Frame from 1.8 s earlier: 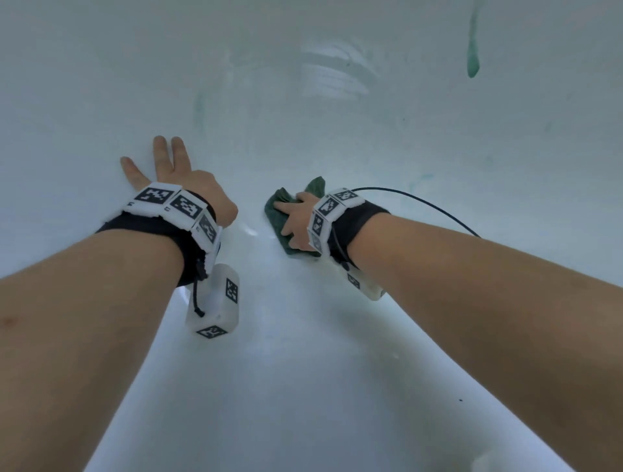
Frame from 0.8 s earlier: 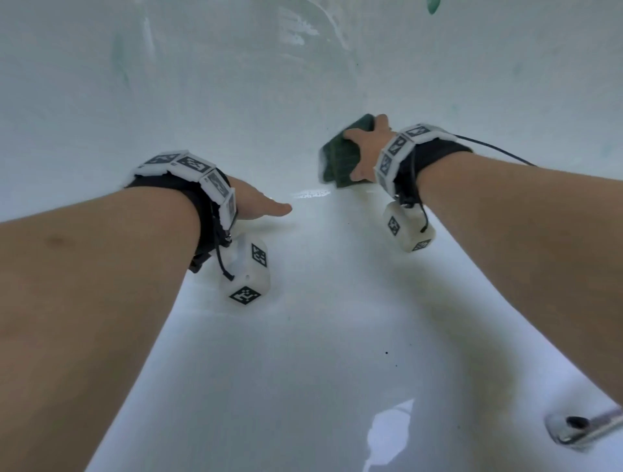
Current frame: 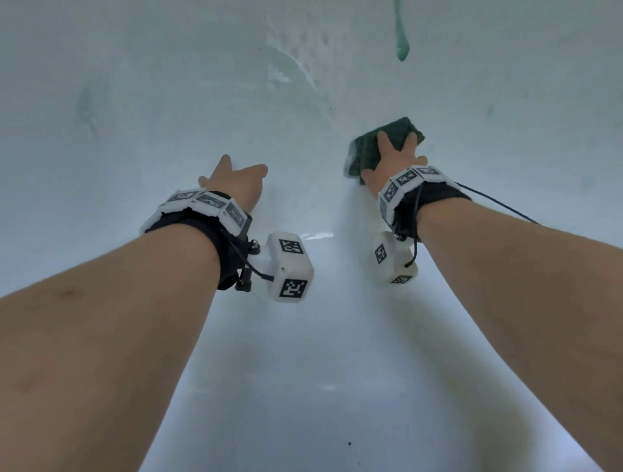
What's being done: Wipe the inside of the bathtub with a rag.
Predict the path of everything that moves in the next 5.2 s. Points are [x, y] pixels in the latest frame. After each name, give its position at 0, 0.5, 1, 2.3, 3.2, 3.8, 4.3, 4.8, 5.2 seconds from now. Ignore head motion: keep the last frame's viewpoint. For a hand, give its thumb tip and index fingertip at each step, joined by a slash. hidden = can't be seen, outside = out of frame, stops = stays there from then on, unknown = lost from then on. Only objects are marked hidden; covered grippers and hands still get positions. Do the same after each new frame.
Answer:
dark green rag: [380, 147] [401, 51] [373, 80] [282, 52] [239, 162] [204, 165] [220, 150] [210, 98] [111, 115]
left hand: [269, 164]/[223, 154] [278, 143]/[237, 143] [272, 146]/[236, 141] [137, 201]/[134, 164] [74, 190]/[68, 156] [80, 200]/[74, 163] [84, 203]/[85, 172] [16, 152]/[24, 121] [34, 149]/[39, 126]
right hand: [366, 171]/[380, 134] [373, 83]/[388, 45] [357, 111]/[357, 70] [259, 95]/[253, 43] [245, 195]/[232, 179] [212, 159]/[200, 135] [206, 201]/[209, 140] [207, 133]/[214, 83] [114, 158]/[94, 106]

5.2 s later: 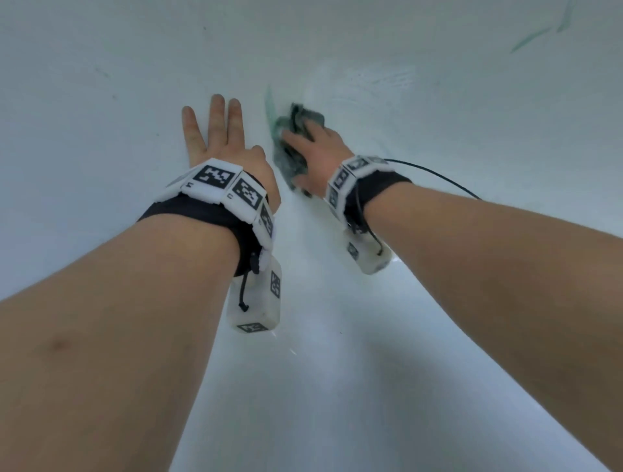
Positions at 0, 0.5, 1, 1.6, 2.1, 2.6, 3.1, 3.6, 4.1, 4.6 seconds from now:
dark green rag: [296, 144] [393, 193] [388, 189] [419, 198] outside hidden hidden hidden outside outside
left hand: [260, 174]/[252, 155] [279, 216]/[266, 172] [286, 215]/[271, 174] [323, 233]/[295, 178] outside/[572, 99] unknown
right hand: [294, 180]/[281, 137] [400, 220]/[385, 198] [402, 208]/[385, 190] [441, 198]/[413, 183] outside unknown

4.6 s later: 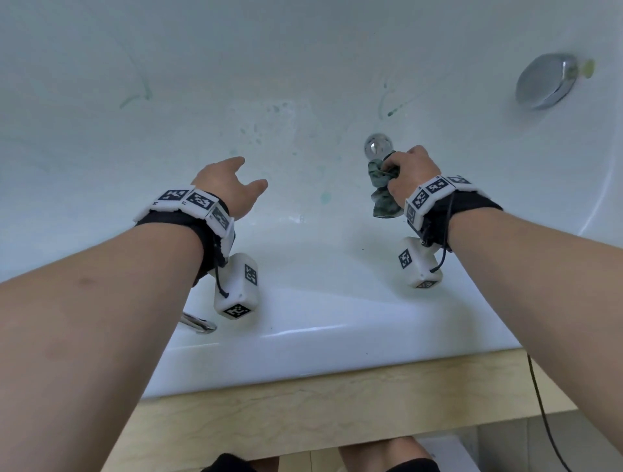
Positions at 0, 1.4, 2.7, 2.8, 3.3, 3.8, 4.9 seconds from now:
dark green rag: [384, 186] [353, 245] [368, 192] [379, 189] [317, 190] [358, 174] [362, 115]
left hand: [264, 177]/[239, 155] [288, 210]/[270, 199] [301, 211]/[274, 195] [302, 210]/[275, 194] [296, 206]/[273, 193] [295, 196]/[273, 183] [317, 180]/[286, 171]
right hand: [395, 177]/[383, 167] [357, 238]/[350, 236] [363, 207]/[365, 200] [369, 203]/[374, 201] [327, 197]/[318, 183] [362, 180]/[368, 167] [359, 139]/[364, 117]

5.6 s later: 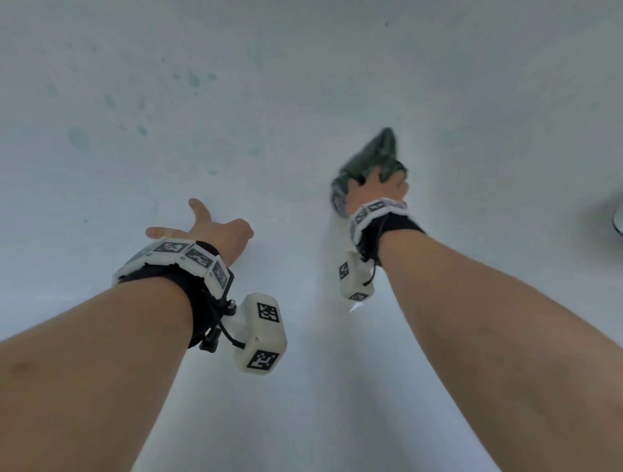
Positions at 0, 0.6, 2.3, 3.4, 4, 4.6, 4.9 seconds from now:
dark green rag: [369, 167] [261, 125] [86, 200] [275, 308] [237, 379] outside outside
left hand: [244, 230]/[191, 196] [241, 234]/[193, 200] [45, 256]/[24, 203] [155, 303]/[119, 245] [157, 343]/[148, 301] outside unknown
right hand: [353, 181]/[380, 164] [259, 154]/[252, 122] [95, 243]/[85, 210] [287, 316]/[279, 306] [210, 384]/[210, 350] outside outside

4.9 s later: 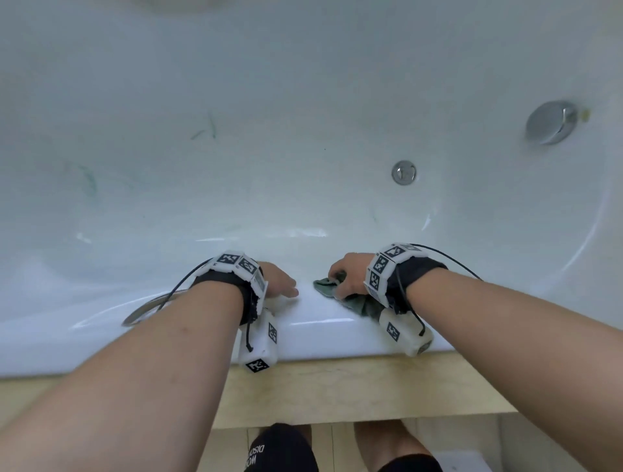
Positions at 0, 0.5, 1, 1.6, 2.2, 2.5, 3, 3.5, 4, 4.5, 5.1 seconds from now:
dark green rag: [350, 297] [336, 306] [271, 291] [93, 243] [177, 197] [204, 186] [226, 166] [227, 144] [188, 179] [244, 190] [239, 177]
left hand: [294, 289]/[286, 288] [279, 299]/[275, 277] [201, 290]/[195, 263] [5, 251]/[13, 227] [95, 201]/[84, 192] [139, 197]/[124, 190] [158, 197]/[131, 192] [170, 195]/[137, 191] stops
right hand: [335, 294]/[336, 286] [328, 296]/[319, 286] [262, 278]/[255, 264] [89, 230]/[88, 219] [175, 188]/[174, 178] [202, 176]/[204, 167] [224, 156]/[228, 150] [229, 149]/[234, 147] [194, 189]/[188, 181] [241, 195]/[248, 180] [241, 183]/[246, 178]

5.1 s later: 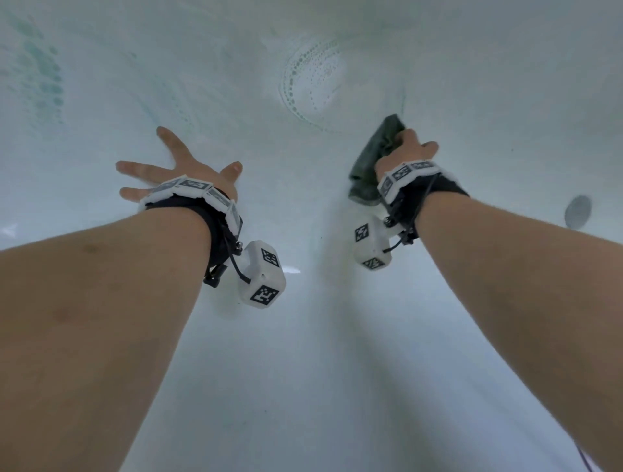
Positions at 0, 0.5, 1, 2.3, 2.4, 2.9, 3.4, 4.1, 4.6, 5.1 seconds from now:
dark green rag: [377, 160] [306, 129] [389, 153] [269, 209] [300, 206] [254, 229] [378, 148] [338, 142] [238, 162] [139, 99]
left hand: [242, 160]/[161, 127] [241, 159]/[162, 129] [240, 160]/[162, 127] [200, 207]/[129, 148] [200, 206]/[127, 148] [202, 206]/[127, 147] [201, 205]/[124, 148] [202, 205]/[125, 149] [179, 213]/[121, 149] [128, 227]/[77, 158]
right hand: [386, 175]/[383, 162] [307, 149]/[307, 119] [392, 154]/[393, 136] [285, 236]/[267, 208] [310, 231]/[297, 198] [267, 243]/[248, 223] [378, 164]/[383, 136] [333, 162]/[335, 139] [256, 196]/[229, 170] [165, 140]/[133, 103]

